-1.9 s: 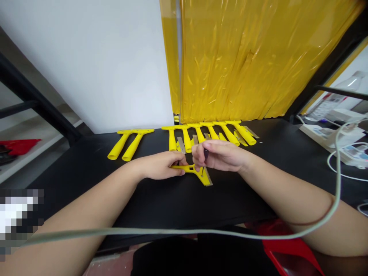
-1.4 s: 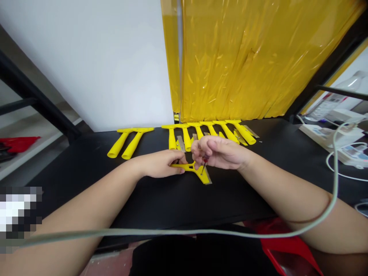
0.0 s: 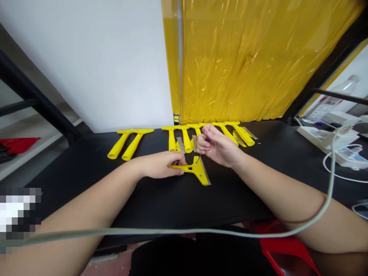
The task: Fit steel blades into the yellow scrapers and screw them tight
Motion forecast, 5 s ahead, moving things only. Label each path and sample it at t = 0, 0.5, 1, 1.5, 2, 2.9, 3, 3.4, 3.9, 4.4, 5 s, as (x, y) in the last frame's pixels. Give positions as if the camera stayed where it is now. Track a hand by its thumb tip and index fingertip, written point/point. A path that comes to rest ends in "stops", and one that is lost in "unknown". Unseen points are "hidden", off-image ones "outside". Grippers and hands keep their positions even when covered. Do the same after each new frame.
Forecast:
yellow scraper handle: (186, 169) (184, 168) (185, 167) (185, 167) (185, 170) (176, 164) (176, 163) (176, 161) (176, 161) (171, 165) (173, 161)
small purple screwdriver: (205, 143) (210, 144) (207, 149) (205, 152) hidden hidden hidden (204, 149) (205, 153) (207, 159) (208, 153)
steel scraper blade: (206, 172) (206, 174) (206, 180) stops
left hand: (184, 173)/(183, 171) (183, 174)/(182, 170) (184, 174)/(184, 169) (184, 174)/(183, 169) (184, 175)/(183, 170) (177, 170)/(177, 162) (178, 168)/(177, 161) (180, 165)/(177, 160) (181, 165)/(178, 159) (174, 170)/(174, 162) (174, 166)/(175, 159)
right hand: (205, 133)/(210, 137) (199, 150)/(205, 147) (193, 159)/(198, 152) (194, 163)/(195, 162) (197, 162)/(197, 164) (196, 149)/(199, 155) (194, 148)/(197, 153) (197, 168)/(197, 148) (197, 162)/(196, 162) (203, 170)/(202, 168) (198, 162)/(202, 163)

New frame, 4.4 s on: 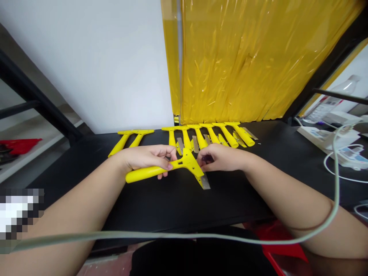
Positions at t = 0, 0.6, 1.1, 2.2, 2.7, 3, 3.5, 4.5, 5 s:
yellow scraper handle: (171, 165) (173, 161) (175, 149) (226, 113) (218, 118) (215, 121) (213, 123) (211, 124) (192, 138)
small purple screwdriver: (206, 159) (208, 153) (206, 151) hidden hidden hidden hidden hidden hidden
steel scraper blade: (205, 180) (205, 180) (205, 180) hidden hidden hidden hidden (165, 144) (165, 144)
yellow blade clamp plate: (200, 180) (200, 180) (200, 180) hidden hidden hidden hidden (162, 144) (162, 144)
left hand: (174, 170)/(174, 162) (174, 166)/(174, 159) (185, 140)/(175, 140) (210, 176)/(213, 161) (196, 188)/(203, 172) (163, 171)/(167, 158) (165, 143)/(169, 138) (158, 142)/(164, 138) (186, 145)/(188, 141)
right hand: (203, 170)/(202, 168) (198, 162)/(202, 163) (199, 136)/(192, 152) (219, 119)/(225, 123) (212, 126)/(216, 128) (208, 129)/(214, 131) (206, 131)/(212, 132) (205, 132)/(210, 134) (190, 151)/(191, 148)

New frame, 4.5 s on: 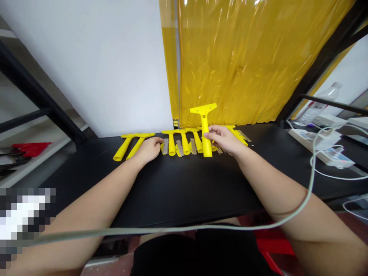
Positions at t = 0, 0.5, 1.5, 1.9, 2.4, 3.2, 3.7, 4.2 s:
yellow scraper handle: (205, 129) (189, 141) (150, 144) (157, 143) stops
left hand: (159, 145)/(165, 142) (184, 147)/(186, 144) (151, 138)/(151, 137) (156, 138)/(156, 137) (160, 140)/(159, 139) (174, 156)/(171, 141) (173, 155)/(173, 142) (175, 156)/(175, 142)
right hand: (201, 136)/(206, 137) (188, 152)/(189, 150) (186, 158)/(181, 151) (186, 159)/(183, 152) (187, 159)/(184, 155) stops

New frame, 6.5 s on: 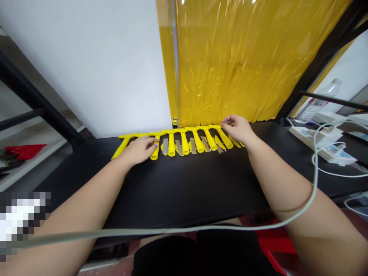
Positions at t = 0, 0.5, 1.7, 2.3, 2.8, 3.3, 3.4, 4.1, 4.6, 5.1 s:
yellow scraper with blade: hidden hidden (149, 130) (184, 170) (184, 171) (184, 172) (183, 173) (179, 176) stops
small purple screwdriver: hidden hidden (222, 119) (199, 144) (198, 145) (198, 147) (198, 147) (196, 151) (193, 153) (197, 152)
left hand: (157, 144)/(158, 141) (159, 143)/(160, 140) (149, 136)/(150, 126) (175, 174)/(183, 171) (176, 175)/(180, 173) (176, 177)/(182, 174) (176, 178)/(182, 174) (170, 180)/(177, 176) (171, 180)/(176, 176) (176, 181)/(177, 176)
right hand: (222, 125)/(222, 124) (220, 127)/(220, 127) (219, 121)/(216, 118) (195, 140)/(198, 137) (194, 142)/(199, 139) (191, 147)/(201, 142) (191, 147)/(200, 143) (192, 151)/(200, 143) (194, 144)/(193, 144) (194, 138)/(198, 143)

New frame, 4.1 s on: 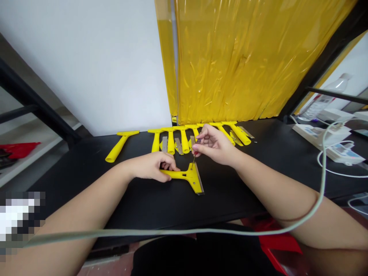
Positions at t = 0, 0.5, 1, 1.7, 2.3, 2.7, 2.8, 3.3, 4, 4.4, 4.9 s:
left hand: (169, 180)/(176, 175) (170, 180)/(175, 175) (175, 181)/(176, 175) (176, 181)/(172, 175) (176, 182)/(173, 175) (177, 182)/(174, 176) (176, 182)/(174, 175) (176, 182)/(176, 176) (177, 182)/(176, 176) (176, 182)/(175, 175) (173, 184)/(173, 177)
right hand: (192, 149)/(201, 141) (194, 142)/(192, 143) (195, 135)/(199, 142) (196, 131)/(199, 141) (194, 134)/(195, 144) (194, 134)/(197, 142) (195, 132)/(195, 143) (196, 129)/(196, 140) (197, 130)/(194, 138) (194, 131)/(194, 143) (195, 133)/(192, 145)

